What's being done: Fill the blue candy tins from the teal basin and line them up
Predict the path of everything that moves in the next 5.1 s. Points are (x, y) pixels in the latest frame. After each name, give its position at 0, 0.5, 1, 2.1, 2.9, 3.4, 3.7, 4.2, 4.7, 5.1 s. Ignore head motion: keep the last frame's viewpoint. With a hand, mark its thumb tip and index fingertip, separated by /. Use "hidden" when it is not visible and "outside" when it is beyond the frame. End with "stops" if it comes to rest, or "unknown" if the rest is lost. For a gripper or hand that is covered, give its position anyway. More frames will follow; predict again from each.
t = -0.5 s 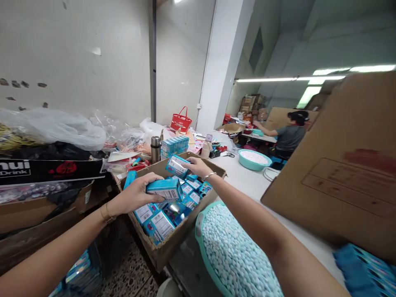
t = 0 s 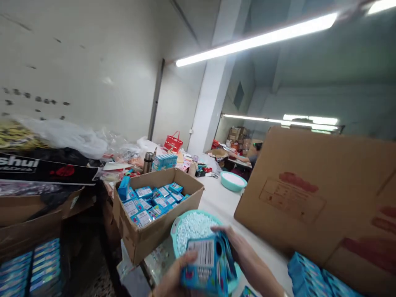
blue candy tin: (203, 264) outside (201, 287) (209, 230) (212, 215) (211, 213) (211, 215) (210, 214) (211, 215) (211, 219)
blue candy tin: (226, 256) outside (203, 265) (211, 223) (211, 207) (211, 206) (211, 207) (210, 207) (213, 208) (212, 211)
left hand: (194, 246)/(203, 244) outside/(248, 277) (205, 295)/(194, 252) (210, 236)/(211, 222) (214, 220)/(212, 205) (214, 219)/(211, 206) (214, 221)/(211, 207) (215, 221)/(210, 205) (215, 222)/(213, 206) (216, 225)/(212, 206)
right hand: (227, 229)/(214, 228) outside outside/(223, 259) (219, 216)/(217, 217) (220, 201)/(219, 202) (218, 200)/(217, 201) (217, 199)/(216, 200) (218, 197)/(217, 199) (219, 197)/(216, 199) (219, 197)/(214, 201)

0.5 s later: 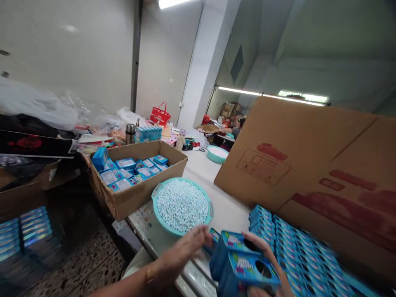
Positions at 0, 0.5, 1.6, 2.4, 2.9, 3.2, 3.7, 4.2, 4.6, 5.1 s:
blue candy tin: (249, 275) (165, 233) (185, 193) (187, 181) (187, 179) (187, 181) (186, 180) (186, 180) (186, 184) (170, 189)
blue candy tin: (234, 247) (170, 218) (187, 187) (187, 175) (187, 173) (187, 175) (186, 174) (188, 175) (187, 177) (173, 181)
left hand: (202, 241)/(207, 223) (167, 238)/(164, 209) (184, 198)/(187, 186) (189, 185)/(188, 173) (189, 184)/(188, 173) (189, 186)/(188, 174) (190, 185)/(187, 172) (190, 186)/(188, 173) (189, 189)/(188, 174) (174, 194)/(171, 178)
right hand: (241, 276)/(239, 234) (186, 243)/(189, 212) (195, 181)/(193, 183) (196, 169)/(196, 170) (195, 168)/(194, 169) (193, 168)/(192, 169) (194, 165)/(193, 167) (195, 165)/(192, 167) (195, 165)/(190, 169) (192, 186)/(195, 181)

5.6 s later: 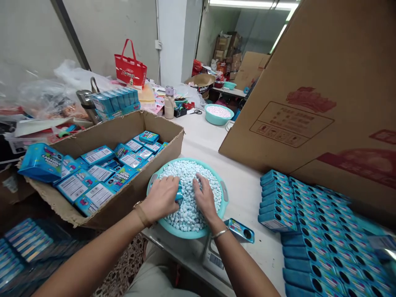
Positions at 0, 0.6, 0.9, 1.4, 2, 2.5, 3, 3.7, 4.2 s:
blue candy tin: (178, 197) (192, 176) (191, 172) (188, 176) (187, 178) (187, 181) (183, 187) (164, 216) (168, 189)
blue candy tin: (179, 188) (191, 167) (190, 164) (187, 167) (187, 167) (187, 170) (185, 172) (172, 196) (168, 176)
left hand: (175, 200)/(178, 186) (197, 182)/(192, 163) (195, 179)/(189, 162) (191, 180)/(188, 163) (194, 183)/(187, 161) (193, 186)/(188, 164) (191, 194)/(179, 167) (169, 234)/(167, 187) (175, 194)/(166, 168)
right hand: (194, 181)/(195, 174) (201, 156)/(200, 158) (197, 153)/(196, 156) (190, 158)/(189, 162) (191, 158)/(187, 160) (191, 162)/(186, 164) (202, 161)/(194, 165) (194, 189)/(193, 178) (201, 167)/(200, 169)

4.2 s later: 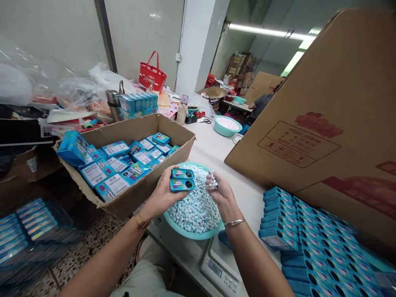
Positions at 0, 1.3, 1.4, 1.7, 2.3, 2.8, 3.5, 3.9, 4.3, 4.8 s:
blue candy tin: (224, 239) (224, 239) (224, 239) (224, 239) (224, 239) (224, 239) (224, 239) (224, 239) (224, 239) (243, 238)
blue candy tin: (182, 186) (202, 194) (207, 204) (226, 225) (189, 283) (185, 270) (185, 258) (186, 253) (203, 254) (203, 254)
blue candy tin: (183, 174) (204, 178) (211, 186) (229, 204) (194, 259) (186, 249) (185, 243) (188, 240) (203, 240) (203, 240)
handful of pale blue candies: hidden hidden hidden hidden hidden hidden (211, 189) (268, 221) (281, 244) (277, 242)
left hand: (188, 191)/(181, 167) (212, 202)/(205, 172) (219, 214)/(211, 177) (244, 239)/(230, 195) (205, 296)/(196, 245) (197, 274)/(186, 241) (189, 263)/(184, 243) (189, 259)/(180, 228) (199, 256)/(203, 231) (252, 248)/(255, 235)
right hand: (211, 171)/(210, 173) (237, 167)/(223, 164) (271, 179)/(254, 173) (308, 225)/(287, 204) (284, 262)/(280, 250) (206, 216)/(209, 197) (216, 178)/(213, 180) (273, 212)/(271, 214) (298, 235)/(287, 237) (294, 233)/(281, 235)

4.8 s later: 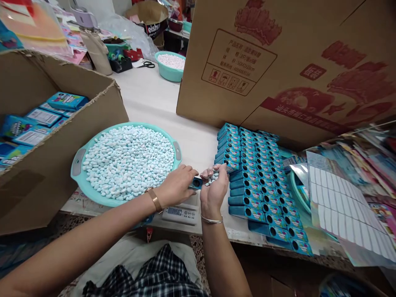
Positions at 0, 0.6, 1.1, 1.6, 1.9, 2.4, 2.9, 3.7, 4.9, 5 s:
blue candy tin: (194, 182) (193, 183) (192, 184) (193, 182) (193, 184) (190, 184) (190, 183) (191, 183) (219, 174) (216, 178)
handful of pale blue candies: (212, 177) (212, 179) (219, 178) (209, 177) (223, 176) (244, 184) (210, 176) (250, 182) (295, 230) (294, 230)
left hand: (195, 190)/(199, 178) (196, 190)/(198, 177) (191, 192)/(196, 173) (193, 191)/(196, 175) (191, 191)/(195, 172) (184, 187)/(188, 166) (189, 191)/(192, 174) (185, 188)/(188, 169) (233, 185)/(224, 172) (237, 185)/(222, 178)
right hand: (226, 163)/(216, 170) (225, 164)/(217, 171) (231, 164)/(222, 173) (221, 164)/(213, 171) (232, 164)/(227, 172) (253, 174)/(249, 182) (221, 162)/(212, 171) (259, 171)/(254, 180) (309, 223)/(300, 229) (308, 224)/(299, 230)

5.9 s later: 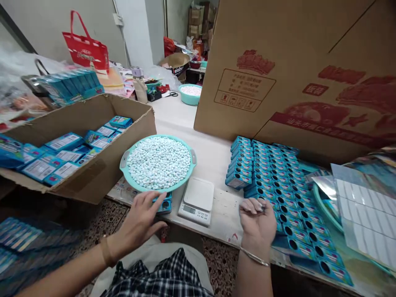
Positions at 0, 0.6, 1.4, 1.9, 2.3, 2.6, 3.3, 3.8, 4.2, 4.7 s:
blue candy tin: (163, 206) (164, 214) (203, 187) (203, 184) (203, 184) (204, 184) (234, 189) (230, 188) (228, 184) (206, 184)
handful of pale blue candies: (259, 210) (237, 203) (248, 206) (237, 199) (234, 195) (234, 192) (234, 190) (232, 192) (233, 193) (241, 202)
left hand: (163, 218)/(167, 193) (154, 219)/(156, 218) (204, 190)/(205, 162) (182, 183)/(175, 156) (195, 189)/(197, 168) (201, 190)/(205, 172) (222, 186)/(228, 188) (219, 186)/(225, 188) (222, 184)/(228, 183) (201, 189)/(206, 173)
right hand: (265, 199)/(265, 207) (242, 193)/(242, 201) (253, 199)/(253, 203) (244, 192)/(243, 195) (242, 190)/(240, 191) (241, 186)/(239, 187) (240, 184)/(239, 185) (238, 184)/(237, 186) (240, 185)/(239, 187) (248, 196)/(247, 196)

